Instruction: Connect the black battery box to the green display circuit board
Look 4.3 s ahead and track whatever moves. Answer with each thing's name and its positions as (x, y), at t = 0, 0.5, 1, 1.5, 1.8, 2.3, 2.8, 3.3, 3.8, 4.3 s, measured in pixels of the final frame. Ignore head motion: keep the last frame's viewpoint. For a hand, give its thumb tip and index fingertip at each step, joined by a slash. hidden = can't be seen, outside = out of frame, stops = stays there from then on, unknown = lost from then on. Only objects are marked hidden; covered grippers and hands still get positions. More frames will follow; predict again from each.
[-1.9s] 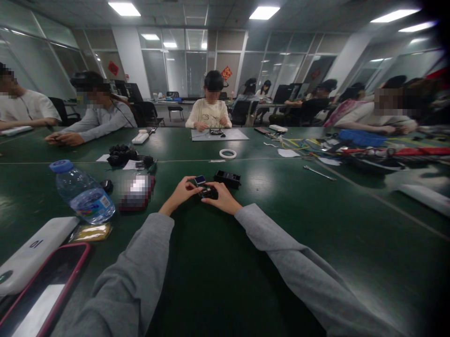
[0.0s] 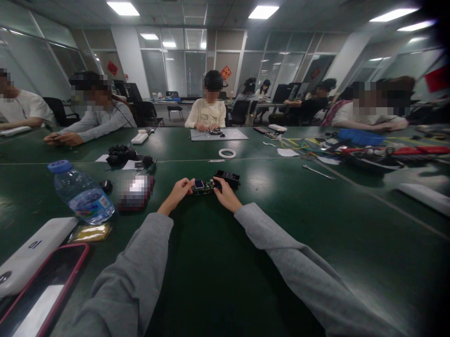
left hand: (194, 180)/(193, 188) (195, 180)/(194, 189) (195, 180)/(194, 189) (194, 179)/(193, 187) (193, 179)/(193, 183) (193, 179)/(194, 179) (192, 179)/(193, 177) stops
right hand: (215, 189)/(213, 178) (216, 189)/(213, 178) (214, 188)/(213, 179) (212, 188)/(213, 182) (212, 188)/(214, 182) (211, 188)/(217, 184) (208, 192)/(213, 187) (207, 192)/(207, 192) (207, 192)/(204, 193) (204, 195)/(203, 195)

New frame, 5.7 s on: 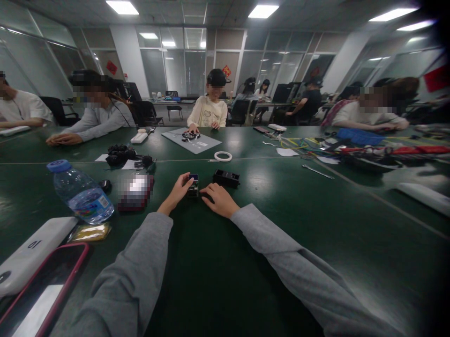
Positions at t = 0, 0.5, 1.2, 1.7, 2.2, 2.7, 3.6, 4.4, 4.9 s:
black battery box: (226, 179) (224, 179) (220, 179) (220, 179) (220, 178) (218, 179) (220, 180) (296, 201) hidden
left hand: (192, 179)/(190, 173) (192, 180)/(190, 173) (196, 183)/(191, 178) (198, 187)/(195, 177) stops
right hand: (204, 198)/(201, 193) (224, 181)/(230, 167) (220, 185)/(225, 173) (222, 185)/(225, 175) (222, 183)/(225, 174) (220, 182)/(222, 176) (226, 177)/(225, 178) (296, 208)/(301, 196) unknown

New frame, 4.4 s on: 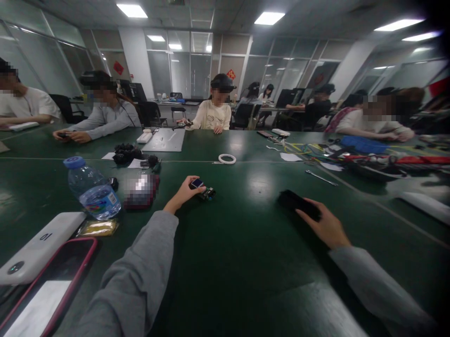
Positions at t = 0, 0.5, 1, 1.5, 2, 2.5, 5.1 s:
green circuit board with display: (204, 190) (203, 192) (203, 191) (202, 187) (209, 188) (212, 185) hidden
left hand: (204, 188)/(199, 178) (204, 189)/(199, 178) (203, 189)/(199, 178) (195, 177)/(198, 176) (201, 188)/(203, 176) stops

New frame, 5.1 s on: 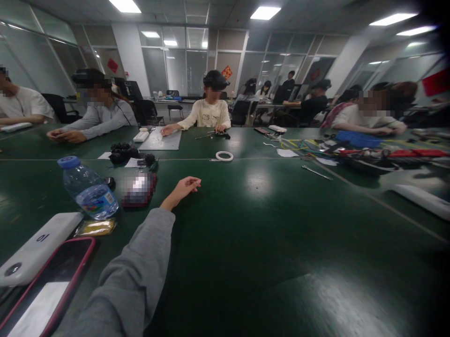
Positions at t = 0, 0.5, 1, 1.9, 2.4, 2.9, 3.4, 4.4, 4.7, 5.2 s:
green circuit board with display: hidden hidden (313, 190) (206, 182) (206, 183) (205, 183) (205, 183) (206, 183) (206, 185) (203, 187)
black battery box: hidden hidden (311, 193) (206, 183) stops

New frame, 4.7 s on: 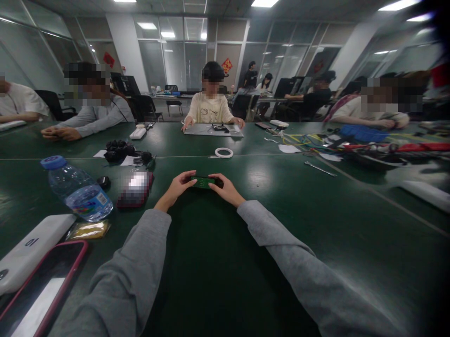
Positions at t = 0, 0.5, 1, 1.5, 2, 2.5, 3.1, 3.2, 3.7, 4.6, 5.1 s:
black battery box: (205, 181) (205, 182) (202, 185) (201, 185) (202, 181) (218, 173) (215, 177) stops
left hand: (195, 181)/(196, 172) (193, 179)/(194, 171) (195, 180)/(195, 171) (191, 176)/(196, 175) (186, 171)/(192, 171) (196, 183)/(194, 172) (196, 183)/(195, 172) (196, 182)/(195, 172) stops
right hand: (211, 185)/(210, 177) (210, 188)/(210, 176) (207, 193)/(205, 179) (204, 192)/(204, 180) (207, 187)/(208, 172) (220, 177)/(224, 168) (222, 176)/(221, 172) (223, 176)/(221, 172) (218, 179)/(219, 174) (217, 183)/(218, 173) (218, 184)/(217, 172)

